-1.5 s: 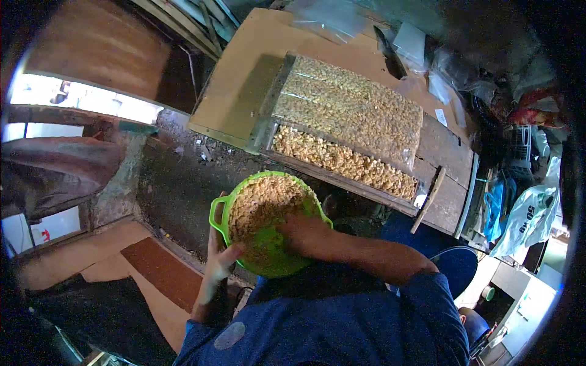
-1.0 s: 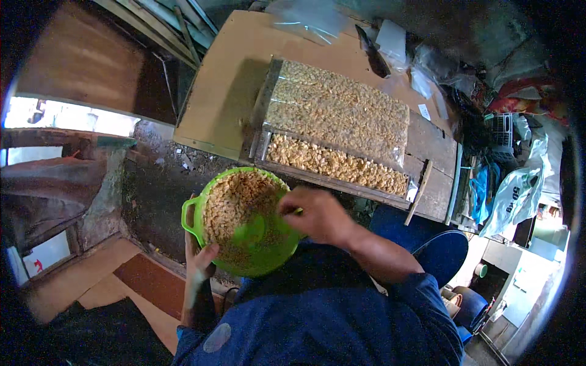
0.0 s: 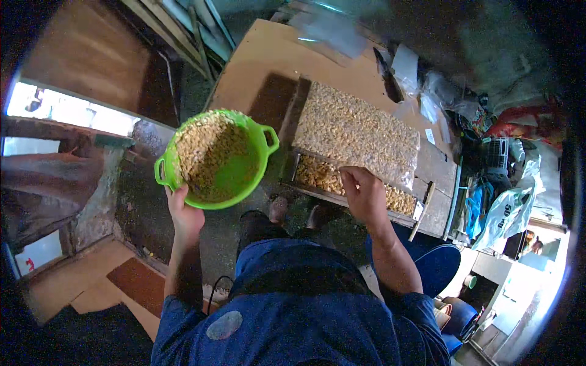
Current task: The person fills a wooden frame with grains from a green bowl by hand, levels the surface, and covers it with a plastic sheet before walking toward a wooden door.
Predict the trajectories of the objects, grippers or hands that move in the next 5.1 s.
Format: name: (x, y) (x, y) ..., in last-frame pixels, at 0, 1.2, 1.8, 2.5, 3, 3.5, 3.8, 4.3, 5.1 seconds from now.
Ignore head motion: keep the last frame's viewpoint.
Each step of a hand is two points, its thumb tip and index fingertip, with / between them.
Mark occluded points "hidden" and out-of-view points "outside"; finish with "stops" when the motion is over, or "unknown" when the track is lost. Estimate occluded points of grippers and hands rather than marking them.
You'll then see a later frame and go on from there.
green plastic bowl: (216, 159) (230, 111) (244, 111) stops
flat wooden stick: (422, 210) (422, 208) (426, 200) (309, 193) (345, 204) (371, 215) (368, 209) (381, 215) (410, 229)
left hand: (183, 185)/(174, 159) (202, 133)/(198, 131) (304, 207)/(303, 177) (291, 224)/(298, 193) (292, 222)/(298, 191) (289, 222)/(294, 189) (288, 220)/(293, 189) (290, 217)/(291, 187) (291, 214)/(286, 185)
right hand: (348, 176)/(344, 171) (409, 223)/(416, 222) (410, 223)/(413, 217) (309, 224)/(308, 220) (333, 232)/(334, 230) (354, 234)/(354, 233) (353, 232)/(353, 231) (365, 236)/(365, 234) (391, 247)/(390, 245)

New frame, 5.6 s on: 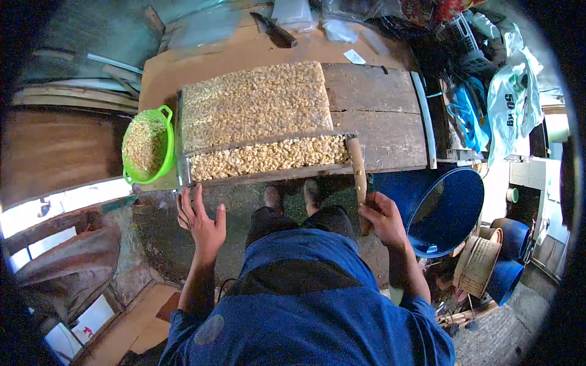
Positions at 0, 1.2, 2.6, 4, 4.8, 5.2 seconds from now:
flat wooden stick: (359, 180) (376, 149) stops
left hand: (221, 206)/(198, 185) (281, 209)/(269, 181) (278, 207)/(262, 181) (246, 207)/(227, 182) (206, 225)/(184, 206) (215, 215)/(195, 190)
right hand: (360, 207)/(361, 206) (361, 161)/(362, 152) (320, 161)/(315, 154) (294, 159)/(287, 143) (163, 160)/(163, 158) (169, 150)/(171, 142)

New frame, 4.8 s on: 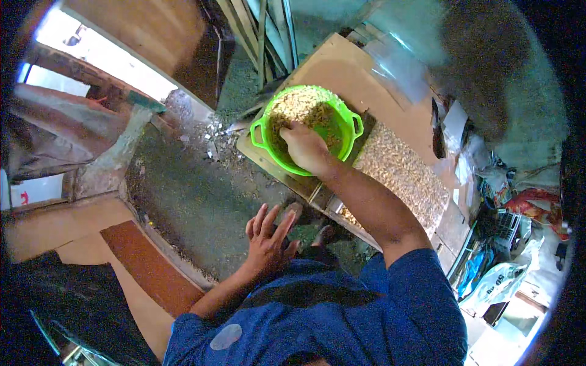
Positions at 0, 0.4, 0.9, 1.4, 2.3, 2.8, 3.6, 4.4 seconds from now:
left hand: (294, 242)/(293, 214) (321, 245)/(330, 217) (340, 257)/(352, 232) (344, 256)/(355, 232) (341, 255)/(353, 230) (349, 257)/(363, 233) (345, 256)/(360, 231) (336, 241)/(339, 215)
right hand: (289, 142)/(287, 138) (339, 164)/(342, 156) (379, 237)/(378, 229) (405, 250)/(406, 243) (385, 235)/(384, 226) (418, 252)/(418, 244) (401, 259)/(402, 249) (364, 288)/(358, 280)

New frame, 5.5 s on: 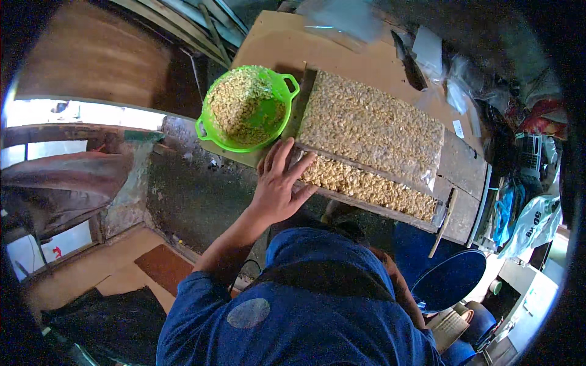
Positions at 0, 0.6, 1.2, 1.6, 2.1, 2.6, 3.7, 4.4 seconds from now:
left hand: (313, 186)/(311, 155) (295, 195)/(291, 163) (291, 197)/(286, 166) (298, 203)/(288, 171) (297, 206)/(289, 175) (298, 211)/(288, 179) (299, 210)/(290, 179) (292, 212)/(286, 184)
right hand: (367, 255)/(362, 249) (368, 270)/(365, 258) (396, 268)/(393, 256) (437, 220)/(437, 213) (441, 219)/(443, 210) (427, 225)/(429, 221) (437, 216)/(437, 211) (435, 217)/(433, 209)

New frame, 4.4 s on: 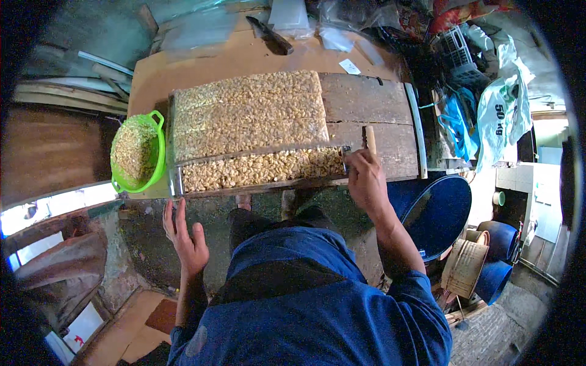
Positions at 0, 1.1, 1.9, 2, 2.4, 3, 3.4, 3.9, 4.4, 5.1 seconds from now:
clear plastic sheet: hidden hidden hidden hidden (303, 68) (320, 61) (321, 45) (300, 97) (256, 218) (264, 227)
left hand: (197, 222)/(182, 200) (195, 221)/(178, 197) (188, 228)/(169, 208) (185, 229)/(166, 210) (171, 235)/(157, 220) (171, 227)/(160, 211) (173, 232)/(162, 215) (174, 227)/(162, 207) (259, 235)/(260, 209) (251, 233)/(252, 218)
right hand: (356, 166)/(348, 158) (344, 249)/(336, 244) (267, 70)/(271, 67) (258, 62)/(261, 59) (292, 35)/(296, 33) (313, 59)/(324, 59) (321, 40)/(328, 43) (323, 25)/(325, 21) (268, 231)/(265, 222) (280, 229)/(272, 217)

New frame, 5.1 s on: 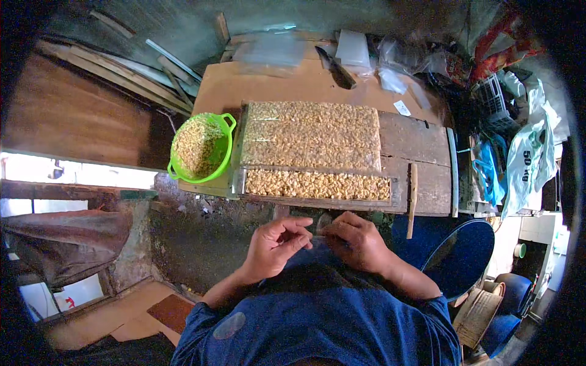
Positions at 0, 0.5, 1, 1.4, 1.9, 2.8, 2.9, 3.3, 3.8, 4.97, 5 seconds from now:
clear plastic sheet: (318, 235) (323, 247) (322, 254) (326, 243) (322, 201) (317, 188) (316, 188) (317, 188) (308, 188) (334, 195) (334, 194)
left hand: (306, 238)/(309, 225) (307, 255)/(314, 231) (319, 258)/(324, 248) (304, 252)/(305, 250) (265, 208)/(265, 209) (261, 184)/(257, 183) (259, 183)/(256, 182) (257, 185)/(252, 181) (246, 193)/(242, 182) (317, 204)/(318, 191) (312, 201)/(312, 194)
right hand: (330, 239)/(327, 227) (345, 235)/(343, 230) (327, 262)/(321, 250) (345, 234)/(347, 233) (387, 192)/(387, 195) (378, 190)/(382, 182) (378, 190)/(381, 183) (379, 189)/(383, 181) (382, 187)/(385, 182) (343, 189)/(343, 182) (351, 186)/(352, 180)

